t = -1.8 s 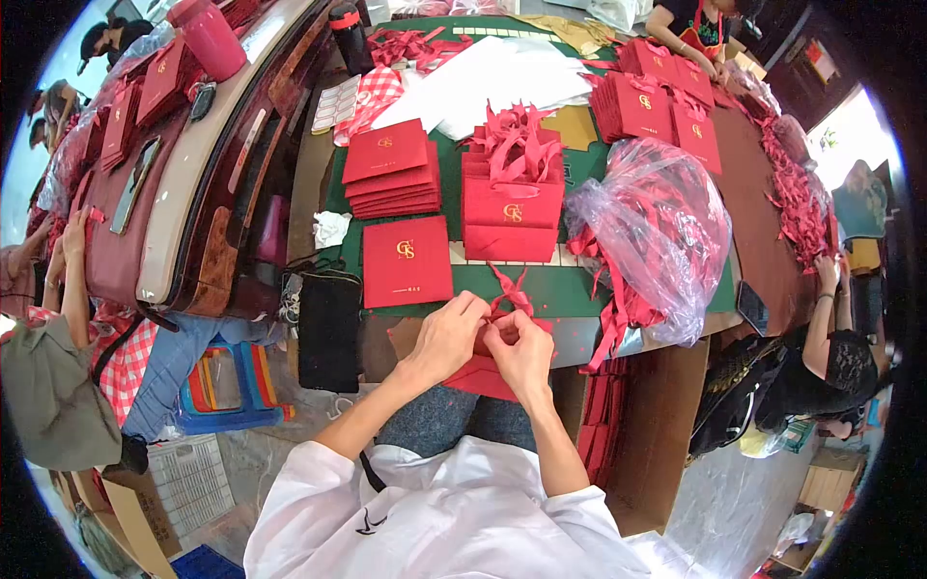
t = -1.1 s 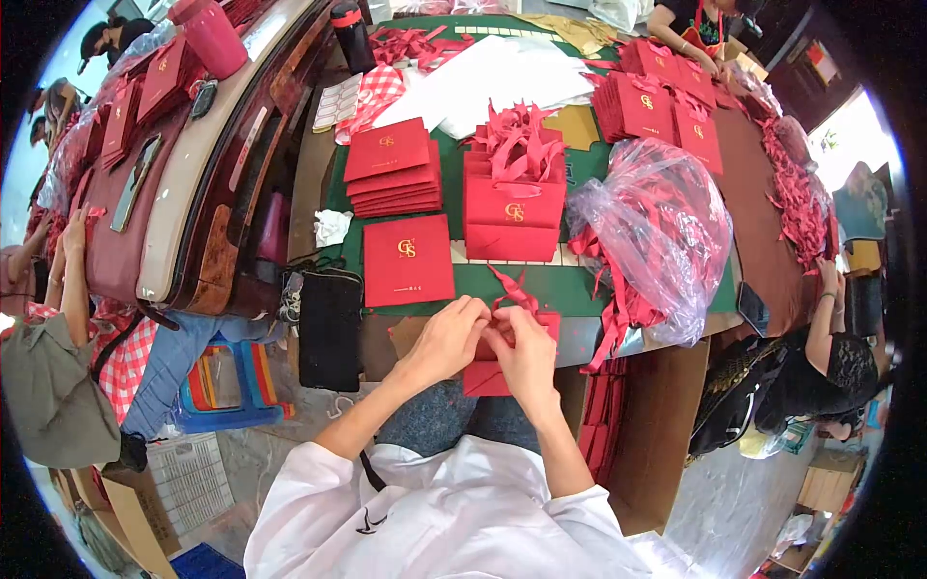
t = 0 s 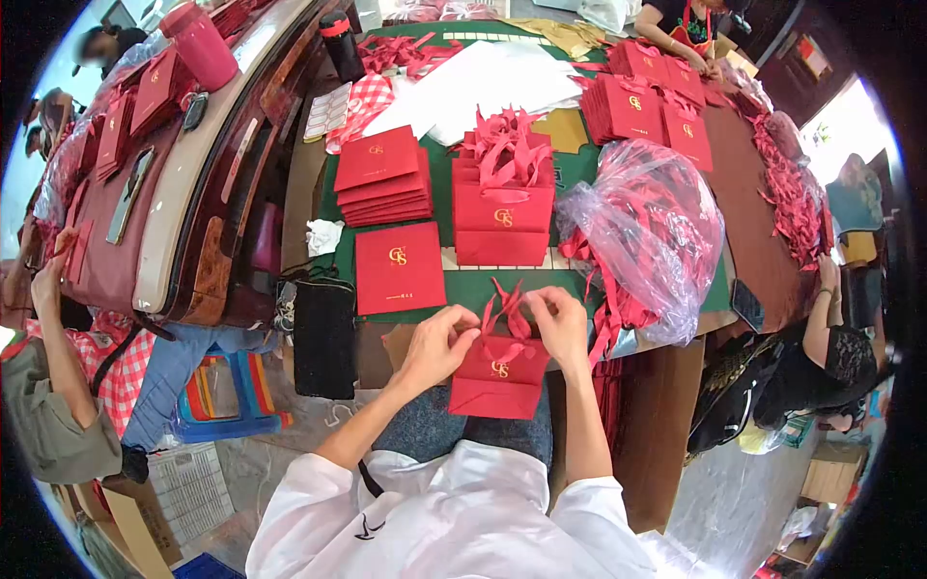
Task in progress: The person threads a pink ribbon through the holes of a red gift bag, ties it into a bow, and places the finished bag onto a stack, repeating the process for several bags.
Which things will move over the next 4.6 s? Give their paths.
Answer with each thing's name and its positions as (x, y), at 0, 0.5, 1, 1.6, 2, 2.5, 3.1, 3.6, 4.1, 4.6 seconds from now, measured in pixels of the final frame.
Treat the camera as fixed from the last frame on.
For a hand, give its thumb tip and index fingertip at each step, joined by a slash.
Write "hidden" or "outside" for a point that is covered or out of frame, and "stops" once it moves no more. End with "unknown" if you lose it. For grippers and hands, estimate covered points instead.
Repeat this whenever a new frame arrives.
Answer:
red gift bag with gold logo: (498, 376) (499, 378) (497, 376) (501, 371) (502, 386) (505, 290) (502, 235) stops
red gift bag with gold logo: (400, 269) (400, 269) (400, 269) (400, 269) (400, 269) (400, 269) (400, 269) (402, 269) (411, 297) (446, 361)
pink ribbon: (505, 318) (507, 317) (504, 318) (512, 317) (522, 305) (508, 224) (503, 183) stops
pink ribbon: hidden hidden hidden hidden hidden hidden hidden (591, 275) (560, 296) (544, 329)
left hand: (477, 332)/(475, 323) (490, 311)/(478, 304) (498, 311)/(495, 311) (498, 321)/(491, 300) (488, 384)/(479, 339) (482, 277)/(469, 228) (482, 228)/(452, 198) (410, 258)/(395, 223) (434, 299)/(410, 244) (466, 350)/(460, 317)
right hand: (531, 297)/(532, 299) (519, 295)/(531, 299) (510, 306)/(508, 297) (523, 299)/(519, 297) (535, 269)/(532, 268) (563, 292)/(571, 278) (556, 320)/(559, 310) (574, 305)/(576, 297) (522, 339)/(523, 327) (479, 364)/(483, 356)

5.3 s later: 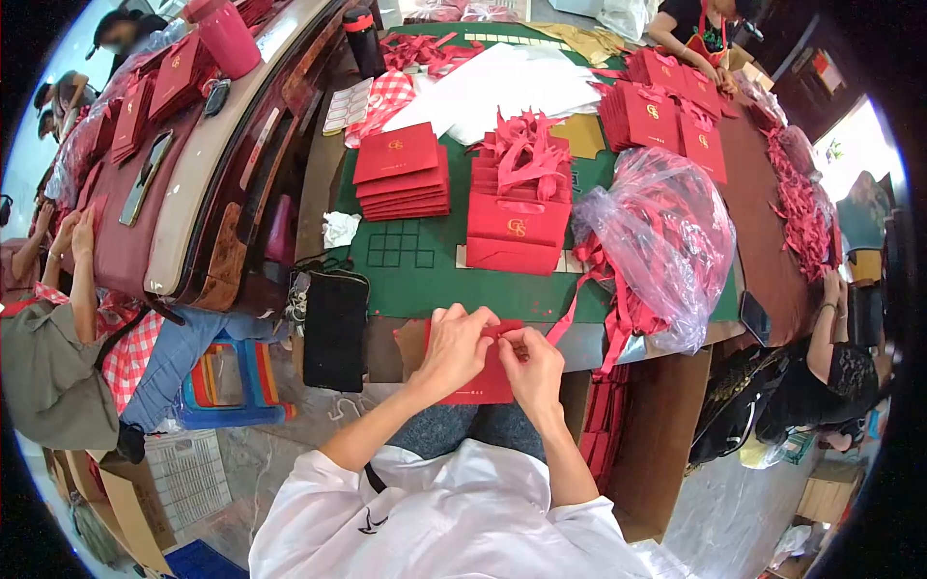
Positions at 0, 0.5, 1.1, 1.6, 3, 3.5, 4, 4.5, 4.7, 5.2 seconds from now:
red gift bag with gold logo: (472, 363) (479, 363) (476, 364) (478, 366) (463, 363) (474, 371) (482, 351) (479, 337) stops
pink ribbon: (562, 324) (562, 321) (561, 324) (560, 326) (570, 314) (522, 360) (524, 325) (527, 354) (520, 332) (523, 326)
left hand: (488, 341)/(494, 325) (495, 343)/(502, 328) (491, 343)/(499, 330) (495, 347)/(504, 335) (500, 364)/(504, 357) (494, 361)/(492, 350) (501, 313)/(507, 294) (523, 392)/(531, 385) (501, 368)/(508, 368) (497, 351)/(503, 350)
right hand: (507, 340)/(510, 338) (511, 341)/(515, 341) (508, 343)/(513, 340) (509, 346)/(513, 343) (511, 349)/(507, 346) (533, 317)/(527, 320) (522, 337)/(510, 332) (532, 314)/(522, 306) (539, 321)/(546, 311) (505, 369)/(508, 360)

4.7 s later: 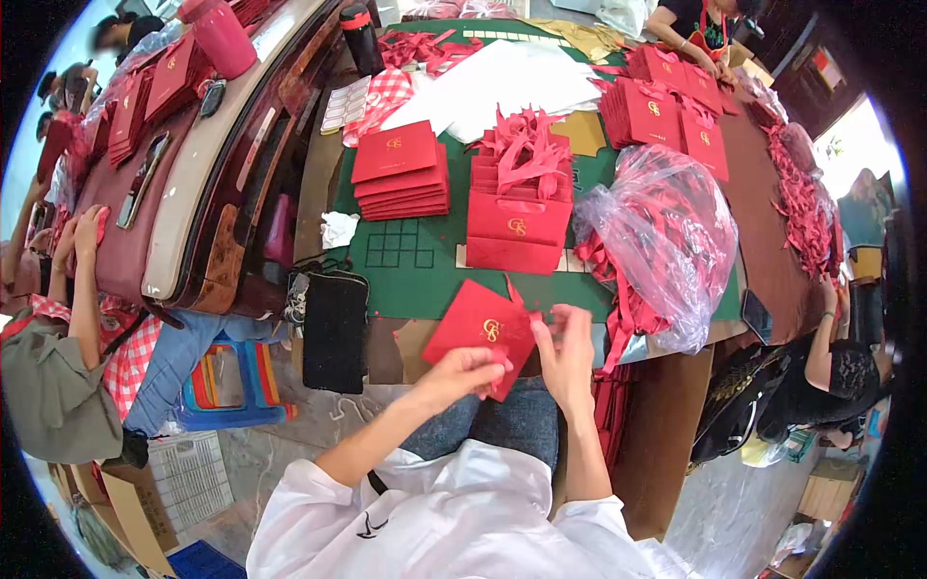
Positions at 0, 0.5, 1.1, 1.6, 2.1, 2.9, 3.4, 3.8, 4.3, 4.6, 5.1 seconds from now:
red gift bag with gold logo: (481, 339) (481, 339) (486, 350) (492, 357) (495, 359) (496, 358) (491, 366) stops
pink ribbon: (521, 333) (524, 328) (514, 312) (508, 309) (506, 310) (505, 309) (496, 336) (498, 312) (491, 320) (500, 318) (506, 317)
left hand: (502, 369)/(509, 369) (497, 352)/(504, 351) (458, 326)/(452, 297) (466, 328)/(469, 311) (467, 326)/(469, 316) (480, 330)/(472, 319) (489, 343)/(486, 338) (483, 337)/(476, 330) (490, 296)/(483, 284) (495, 294)/(488, 287) (500, 297)/(497, 296)
right hand: (540, 322)/(547, 311) (506, 371)/(509, 362) (500, 337)/(504, 332) (490, 331)/(496, 326) (490, 334)/(495, 331) (502, 325)/(499, 316) (499, 330)/(498, 330) (512, 283)/(517, 288) (503, 304)/(512, 303) (515, 294)/(516, 288) (511, 292)/(508, 291)

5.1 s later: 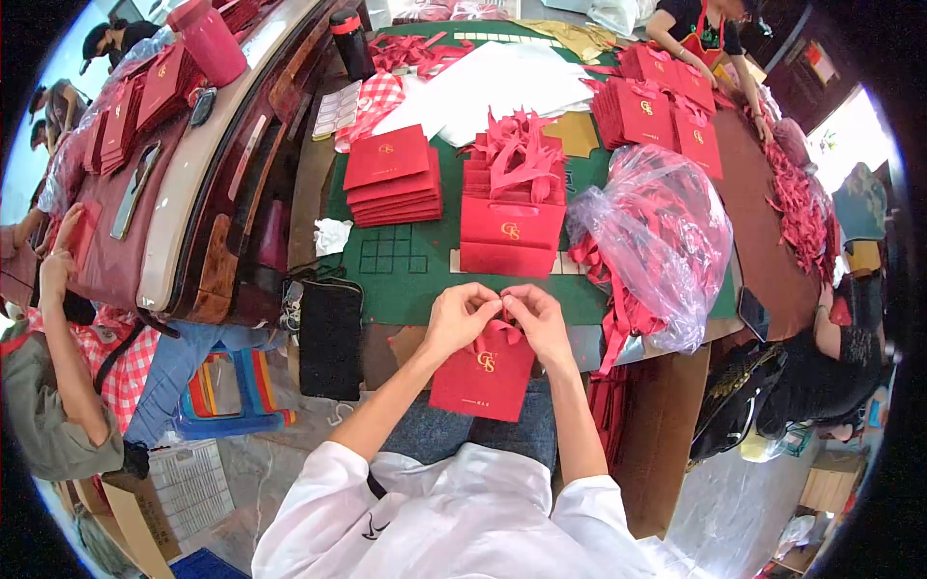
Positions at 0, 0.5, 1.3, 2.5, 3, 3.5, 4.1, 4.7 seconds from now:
red gift bag with gold logo: (510, 237) (510, 237) (510, 237) (510, 237) (510, 237) (488, 236) (505, 237) (510, 237)
red gift bag with gold logo: (482, 372) (488, 358) (466, 357) (470, 340) stops
pink ribbon: (501, 321) (509, 312) (484, 299) (479, 278) stops
pink ribbon: hidden hidden hidden hidden hidden (549, 341) (534, 328) (516, 339)
bunch of pink ribbons: (621, 308) (621, 308) (621, 308) (624, 292) (591, 281) (584, 290) stops
left hand: (495, 301)/(492, 300) (480, 351)/(472, 296) (455, 354)/(446, 307) (490, 353)/(493, 338) (483, 350)/(487, 337) (459, 279)/(437, 240) (480, 258)/(450, 230) (480, 321)/(476, 294)
right hand: (506, 297)/(503, 295) (535, 283)/(530, 288) (492, 320)/(498, 305) (602, 304)/(613, 288) (532, 290)/(546, 268) (557, 329)/(546, 321) (535, 313)/(535, 301) (496, 332)/(500, 324)

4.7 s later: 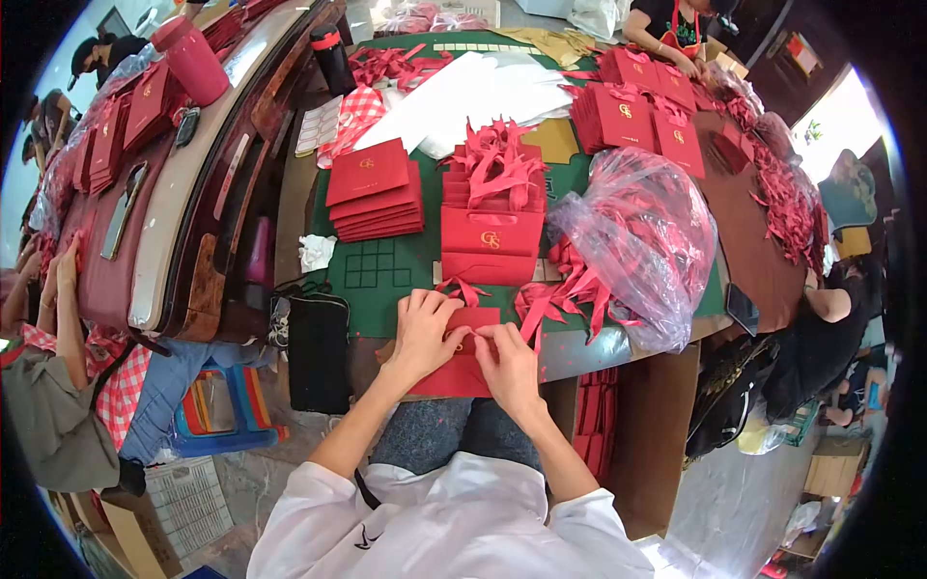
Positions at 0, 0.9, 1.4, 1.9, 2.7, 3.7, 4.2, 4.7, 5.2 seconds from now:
red gift bag with gold logo: (455, 353) (456, 361) (453, 369) (443, 372) (445, 363) (462, 344) (465, 338) (462, 347) (458, 355)
pink ribbon: (462, 291) (454, 300) (452, 305) (465, 320) (449, 307) (473, 288) (473, 288) (472, 289) (465, 299)
pink ribbon: (500, 347) (482, 344) (474, 342) (491, 370) (488, 346) (481, 346) (502, 328) (512, 317) (503, 327)
left hand: (464, 331)/(459, 305) (463, 337)/(468, 322) (469, 338)/(465, 327) (477, 363)/(478, 359) (462, 335)/(459, 329) (453, 377)/(459, 378) (444, 350)/(449, 332) (439, 318)/(443, 298) (440, 323)/(441, 315)
right hand: (480, 341)/(484, 333) (481, 338)/(487, 336) (482, 343)/(485, 333) (490, 344)/(490, 341) (512, 353)/(520, 345) (508, 298)/(521, 296) (454, 361)/(456, 349) (463, 322)/(471, 320) (455, 333)/(465, 333)

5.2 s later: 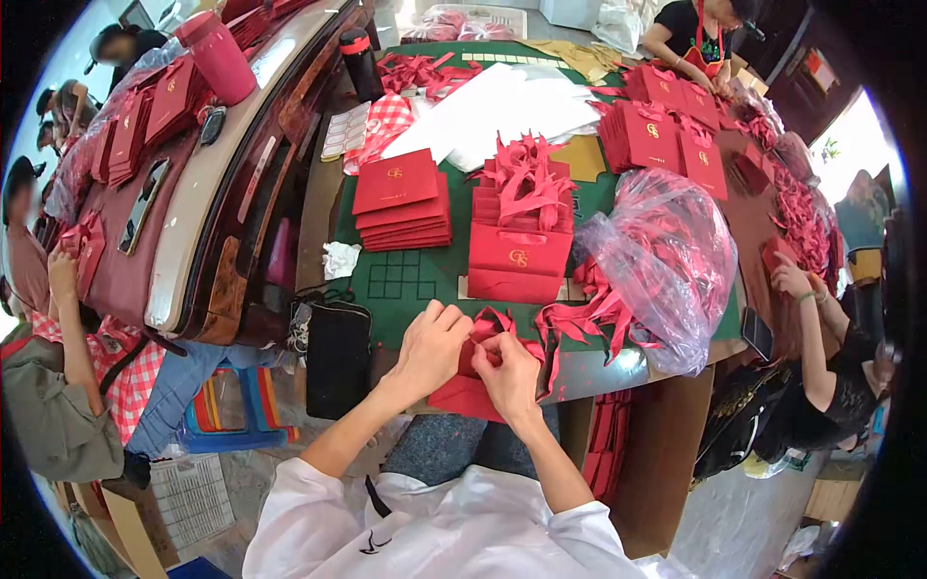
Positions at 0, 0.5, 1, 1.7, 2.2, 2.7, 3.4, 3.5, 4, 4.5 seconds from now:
red gift bag with gold logo: (481, 372) (484, 381) (488, 392) (482, 393) (488, 397) (484, 406) (487, 401) (487, 402) (487, 402) (495, 401)
pink ribbon: (491, 317) (495, 325) (507, 338) (492, 332) (492, 339) (499, 343) (503, 349) (503, 349) (502, 361) (511, 348)
pink ribbon: (527, 346) (523, 354) (527, 363) (484, 360) (491, 371) (509, 369) (506, 371) (505, 370) (503, 378) (525, 353)
left hand: (464, 339)/(467, 332) (461, 347)/(462, 345) (464, 351)/(461, 347) (469, 363)/(465, 355) (479, 372)/(479, 365) (476, 359)/(471, 353) (483, 341)/(476, 338) (485, 346)/(479, 344) (497, 356)/(492, 353) (488, 410)/(480, 362)
right hand: (478, 349)/(488, 351) (473, 357)/(480, 356) (468, 363)/(480, 360) (489, 353)/(493, 349) (488, 358)/(484, 357) (523, 324)/(522, 322) (524, 346)/(532, 339) (524, 345)/(528, 336) (508, 348)/(507, 343) (539, 328)/(536, 326)

